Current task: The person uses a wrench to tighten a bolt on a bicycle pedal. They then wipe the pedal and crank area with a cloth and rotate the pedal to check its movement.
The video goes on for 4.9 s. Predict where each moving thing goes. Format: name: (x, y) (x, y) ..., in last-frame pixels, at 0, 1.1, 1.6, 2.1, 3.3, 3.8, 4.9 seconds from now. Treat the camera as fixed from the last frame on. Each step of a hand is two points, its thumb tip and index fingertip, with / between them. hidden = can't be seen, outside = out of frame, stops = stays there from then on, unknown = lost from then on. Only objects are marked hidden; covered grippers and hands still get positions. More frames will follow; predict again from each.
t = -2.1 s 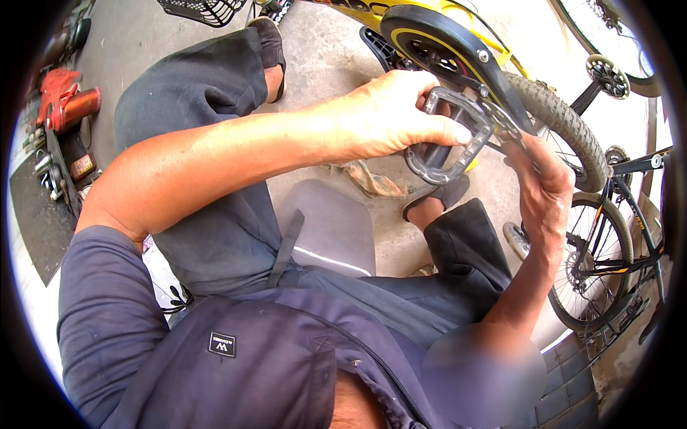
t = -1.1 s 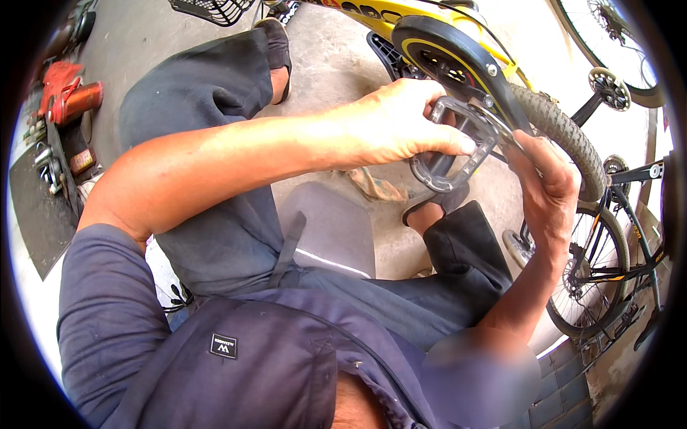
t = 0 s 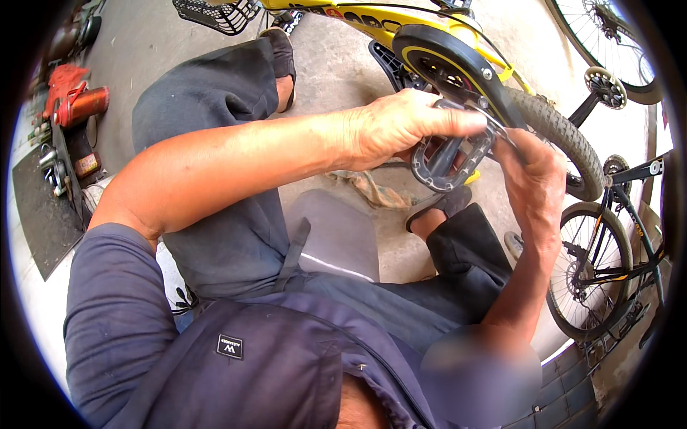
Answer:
yellow children's bicycle: (440, 41) (438, 41) (440, 42) (438, 43) (439, 41) (438, 42) (442, 68)
flat multi-hole metal wrench: (500, 131) (525, 122) (522, 120) (525, 119) (520, 103) (520, 92) (572, 142)
black bicycle pedal: (452, 148) (457, 151) (463, 154) (465, 155) (459, 158) (448, 153) (380, 103)
left hand: (478, 112)/(472, 141) (467, 159)/(465, 141) (475, 159)/(472, 150) (470, 161)/(462, 154) (466, 164)/(451, 161) (469, 139)/(458, 138) (387, 85)/(376, 76)
right hand: (496, 142)/(502, 136) (514, 138)/(504, 141) (509, 134)/(495, 139) (511, 130)/(498, 133) (511, 117)/(497, 126) (511, 104)/(494, 113) (571, 128)/(555, 125)

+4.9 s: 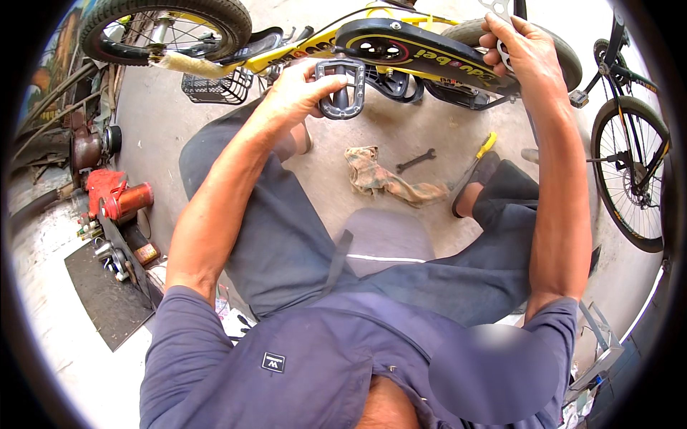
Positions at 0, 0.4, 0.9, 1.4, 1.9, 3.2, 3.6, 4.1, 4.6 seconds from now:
yellow children's bicycle: (370, 45) (369, 40) (375, 41) (368, 44) (362, 42) (385, 32) stops
flat multi-hole metal wrench: (500, 27) (471, 62) (503, 57) (491, 53) (453, 79) hidden hidden hidden hidden
black bicycle pedal: (340, 89) (332, 93) (342, 92) (342, 99) (335, 94) (341, 109) stops
left hand: (345, 79)/(340, 80) (332, 99)/(329, 102) (338, 107)/(332, 106) (344, 101)/(340, 101) (337, 115)/(331, 114) (377, 32)/(373, 30) (382, 28)/(377, 30) (382, 30)/(372, 37) (387, 32)/(382, 36)
right hand: (486, 17)/(481, 27) (458, 51)/(450, 61) (492, 63)/(483, 66) (486, 69)/(484, 70) (467, 87)/(469, 84) (425, 147)/(428, 149) (416, 150)/(421, 151) stops

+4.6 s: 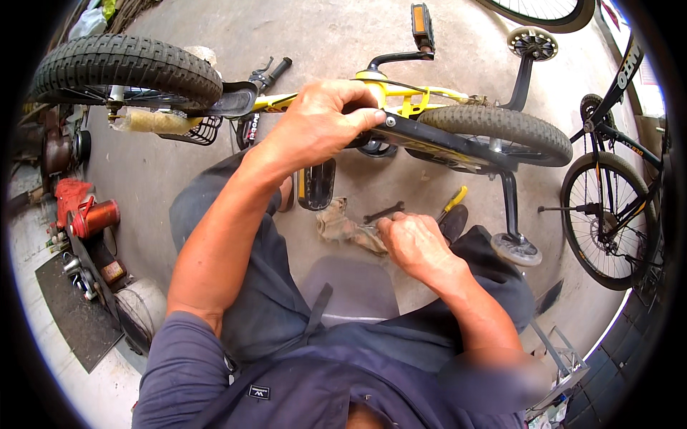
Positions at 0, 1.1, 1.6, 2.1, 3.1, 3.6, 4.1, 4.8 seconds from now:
yellow children's bicycle: (374, 110) (374, 109) (375, 106) (374, 107) (378, 118) (383, 118) (385, 121) (384, 113)
left hand: (377, 115)/(370, 113) (404, 117)/(379, 114) (404, 117)/(380, 113) (403, 116)/(380, 111) (398, 104)/(377, 110) (394, 102)/(378, 106) stops
right hand: (389, 234)/(392, 235) (385, 233)/(386, 226) (387, 234)/(385, 225) (387, 235)/(386, 226) (389, 240)/(396, 237) (384, 272)/(393, 271) (394, 265)/(397, 249) (387, 251)/(394, 247)

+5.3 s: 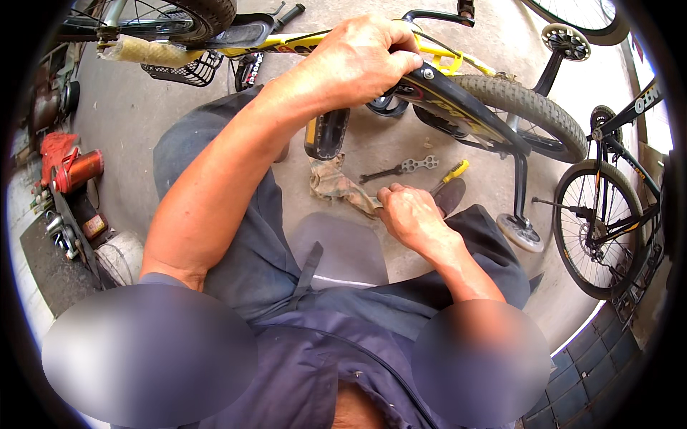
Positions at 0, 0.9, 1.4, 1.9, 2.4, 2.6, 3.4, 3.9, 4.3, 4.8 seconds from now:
yellow children's bicycle: (413, 64) (406, 64) (411, 66) (409, 61) (405, 59) (403, 58) (394, 63) (392, 69) (389, 72) (386, 67)
left hand: (416, 58)/(407, 56) (403, 64)/(392, 55) (408, 65)/(399, 59) (395, 64)/(388, 57) (395, 40)/(385, 38) (392, 26)/(383, 27) (381, 15)/(377, 17) (379, 18)/(373, 25) (386, 18)/(376, 27) (394, 17)/(378, 29)
right hand: (383, 210)/(389, 204) (443, 136)/(454, 122) (452, 143)/(485, 112) (457, 142)/(491, 113) (447, 149)/(484, 117) (443, 149)/(482, 115) (444, 154)/(479, 112) (449, 151)/(475, 116) (449, 152)/(475, 115) (449, 145)/(482, 104)

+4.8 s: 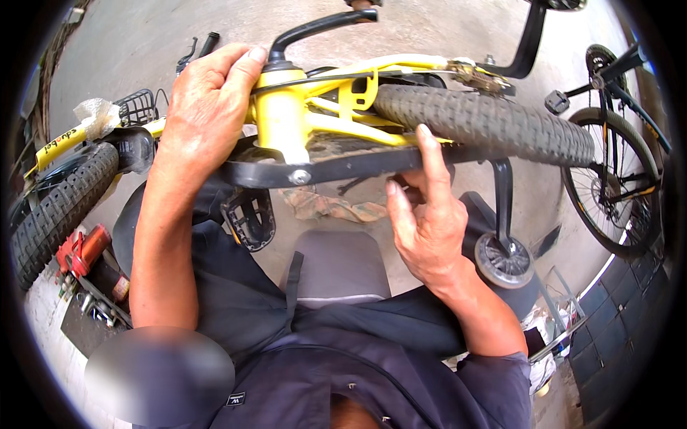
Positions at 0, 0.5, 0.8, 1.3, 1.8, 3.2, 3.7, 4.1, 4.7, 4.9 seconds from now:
yellow children's bicycle: (284, 123) (284, 113) (290, 120) (292, 111) (295, 119) (219, 256) (219, 249) (242, 180) (235, 184) (232, 194)
left hand: (264, 54)/(261, 71) (256, 62)/(250, 61) (271, 85)/(258, 63) (262, 66)/(255, 55) (266, 77)/(254, 67) unknown
right hand: (396, 186)/(428, 128) (383, 211)/(418, 161) (353, 230)/(356, 201) (324, 239)/(329, 225) (324, 236)/(334, 229) (350, 216)/(354, 196) (353, 215)/(360, 196) stops

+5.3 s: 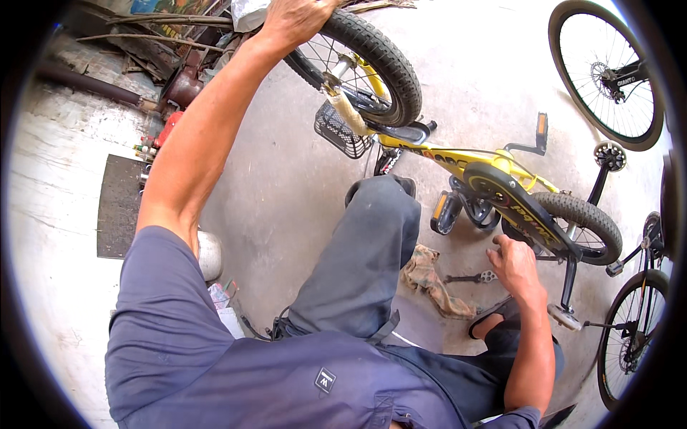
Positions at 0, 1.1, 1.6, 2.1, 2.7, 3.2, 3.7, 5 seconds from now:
left hand: outside (301, 5)/(295, 3) (278, 4)/outside (284, 5)/outside (294, 8)/outside (278, 4)/outside (270, 6)/(285, 14) (335, 121)/(335, 118)
right hand: (491, 253)/(498, 244) (493, 254)/(500, 245) (487, 253)/(494, 246) (489, 252)/(496, 245) (496, 259)/(503, 252) (492, 257)/(500, 250) (488, 253)/(495, 247) (519, 277)/(523, 273)

